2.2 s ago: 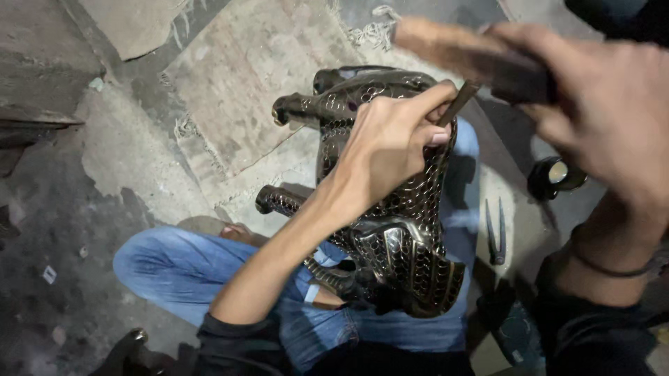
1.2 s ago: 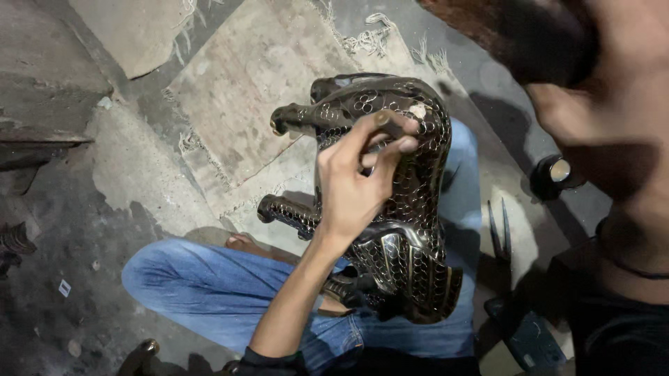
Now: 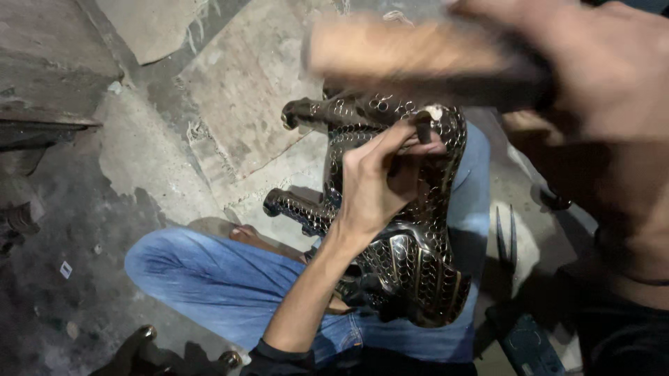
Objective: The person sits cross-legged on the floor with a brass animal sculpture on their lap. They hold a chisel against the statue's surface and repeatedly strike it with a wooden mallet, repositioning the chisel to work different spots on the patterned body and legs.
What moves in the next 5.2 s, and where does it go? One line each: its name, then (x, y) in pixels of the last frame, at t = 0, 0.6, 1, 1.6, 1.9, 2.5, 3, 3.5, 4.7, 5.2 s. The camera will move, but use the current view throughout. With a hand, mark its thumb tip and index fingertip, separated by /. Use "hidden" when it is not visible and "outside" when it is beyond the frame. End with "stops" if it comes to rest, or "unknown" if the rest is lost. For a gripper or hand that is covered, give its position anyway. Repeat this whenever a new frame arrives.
metal chisel: (423, 129) (431, 124) (443, 126) (462, 114) (461, 119) (462, 116) (509, 126) (512, 159) (493, 123) (484, 120)
wooden mallet stick: (429, 63) (442, 70) (461, 88) (550, 40) (481, 78) (619, 51) (601, 141) (613, 172) (642, 87) (529, 87)
left hand: (428, 164)/(431, 130) (413, 160)/(429, 125) (429, 135)/(444, 105) (447, 137)/(459, 102) (449, 141)/(461, 103) (450, 138)/(461, 107) (479, 155)/(530, 113) (474, 152)/(517, 144) (467, 138)/(506, 109) (462, 141)/(485, 109)
right hand: (497, 98)/(472, 46) (522, 104)/(482, 48) (519, 117)/(505, 49) (545, 99)/(535, 41) (546, 106)/(519, 43) (557, 92)/(609, 35) (531, 165)/(553, 160) (553, 163)/(593, 149) (573, 126)/(615, 88) (527, 112)/(558, 39)

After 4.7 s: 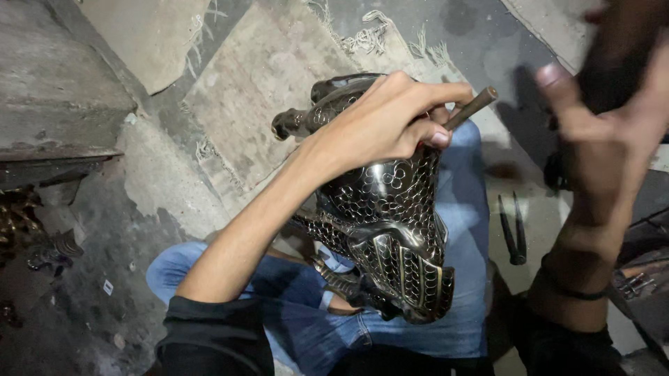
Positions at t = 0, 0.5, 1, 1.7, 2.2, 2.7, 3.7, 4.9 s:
metal chisel: (467, 111) (456, 108) (401, 117) (408, 132) (413, 138) (432, 114) (473, 116) (489, 125)
wooden mallet stick: (622, 52) (495, 69) (522, 58) (603, 34) (418, 105) (466, 17) (596, 52) (578, 132)
left hand: (444, 129)/(477, 95) (437, 132)/(455, 98) (406, 139)/(407, 108) (399, 144)/(407, 122) (407, 144)/(408, 127) (418, 133)/(427, 107) (429, 132)/(480, 103) (448, 134)/(502, 113)
right hand: (555, 102)/(594, 57) (499, 96)/(515, 17) (477, 95)/(508, 67) (496, 83)/(512, 25) (475, 84)/(436, 21) (474, 58)/(474, 0) (507, 90)/(536, 46) (496, 153)/(522, 139)

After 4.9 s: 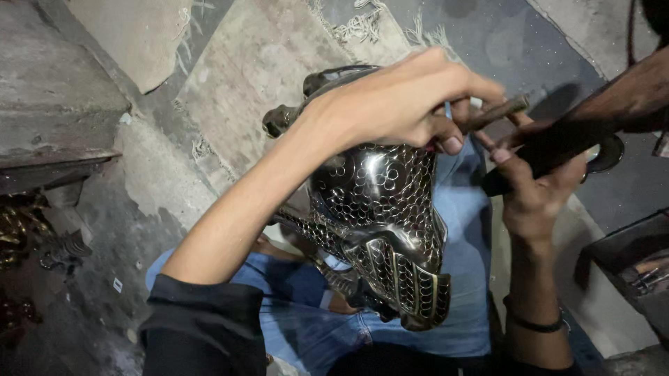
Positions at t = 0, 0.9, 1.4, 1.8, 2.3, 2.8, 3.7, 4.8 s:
metal chisel: (491, 116) (437, 95) (443, 93) (454, 94) (484, 107) (490, 119) (496, 150) (449, 95)
wooden mallet stick: (591, 120) (599, 54) (622, 24) (639, 34) (553, 90) (600, 89) (606, 154) (626, 49)
left hand: (447, 127)/(505, 102) (424, 122)/(432, 85) (425, 118)/(438, 85) (432, 120)/(452, 83) (452, 128)/(489, 87) (453, 131)/(497, 111) (456, 165)/(510, 129) (426, 119)/(444, 91)
right hand: (500, 145)/(528, 128) (503, 134)/(540, 86) (517, 102)/(526, 25) (553, 106)/(530, 28) (550, 125)/(600, 68) (540, 148)/(600, 107) (516, 173)/(558, 152) (550, 88)/(600, 46)

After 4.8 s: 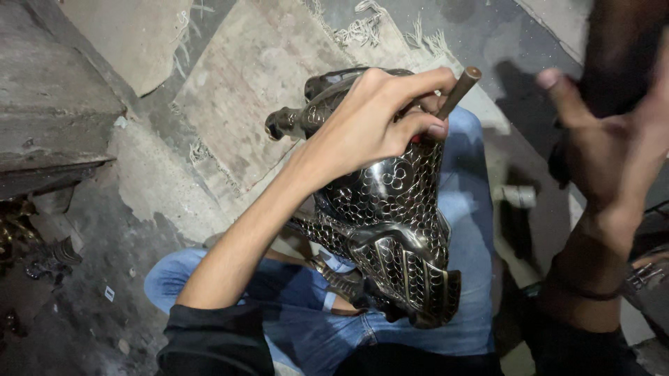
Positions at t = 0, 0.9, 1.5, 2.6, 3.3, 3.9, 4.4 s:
metal chisel: (456, 95) (439, 100) (456, 120) (459, 124) (459, 136) (453, 139) (426, 118)
wooden mallet stick: (622, 52) (482, 73) (571, 146) (595, 129) (566, 119) (577, 117) (482, 87)
left hand: (434, 119)/(451, 92) (421, 126)/(432, 94) (432, 138)/(465, 98) (416, 133)/(462, 112) (410, 141)/(462, 122) (398, 139)/(457, 121) (395, 134)/(426, 106)
right hand: (549, 89)/(598, 50) (523, 111)/(525, 48) (495, 146)/(520, 136) (543, 133)/(562, 100) (516, 139)/(534, 120) (526, 147)/(555, 97) (504, 128)/(485, 60)

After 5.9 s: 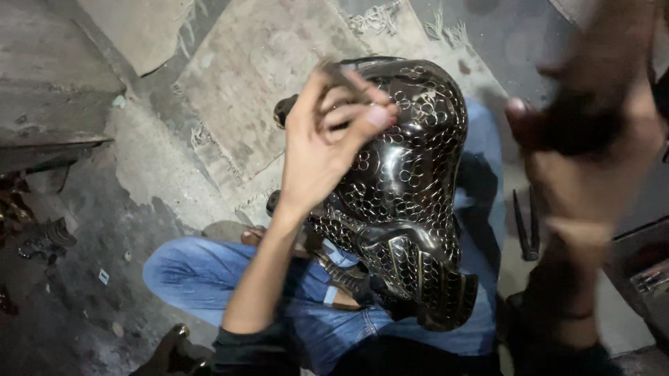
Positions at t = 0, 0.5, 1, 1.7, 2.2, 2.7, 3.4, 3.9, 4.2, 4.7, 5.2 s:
metal chisel: (353, 88) (482, 112) (484, 116) (486, 124) (473, 119) (462, 104) (463, 104) (454, 105) (452, 101) (431, 105) (423, 109)
wooden mallet stick: (601, 73) (587, 85) (635, 122) (546, 102) (530, 94) (571, 48) (503, 64) (505, 51) (571, 2) (440, 48) (424, 43)
left hand: (386, 114)/(376, 84) (443, 139)/(474, 106) (438, 132)/(474, 113) (441, 137)/(476, 123) (418, 127)/(484, 101) (428, 131)/(473, 86) (434, 125)/(474, 85) (423, 124)/(460, 86) (420, 126)/(450, 87) (417, 129)/(434, 87) (407, 133)/(423, 90)
right hand: (509, 118)/(547, 75) (505, 157)/(534, 135) (555, 179)/(606, 107) (548, 185)/(575, 100) (519, 172)/(554, 100) (515, 125)/(569, 74) (533, 97)/(583, 62) (512, 111)/(526, 27) (520, 80)/(545, 0) (501, 83)/outside (460, 63)/outside

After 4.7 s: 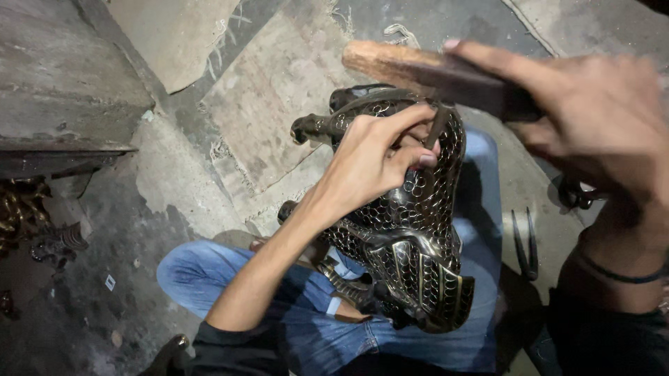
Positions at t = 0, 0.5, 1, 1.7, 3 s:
metal chisel: (436, 128) (429, 132) (443, 130) (451, 136) (445, 121)
wooden mallet stick: (444, 81) (430, 77) (487, 47) (508, 72) (552, 68)
left hand: (423, 149)/(438, 114) (414, 153)/(429, 116) (422, 150)/(440, 119) (427, 155)/(452, 124) (423, 142)/(453, 119)
right hand: (497, 113)/(476, 44) (461, 94)/(454, 21) (484, 111)/(510, 39) (528, 147)/(525, 80) (516, 121)/(585, 68)

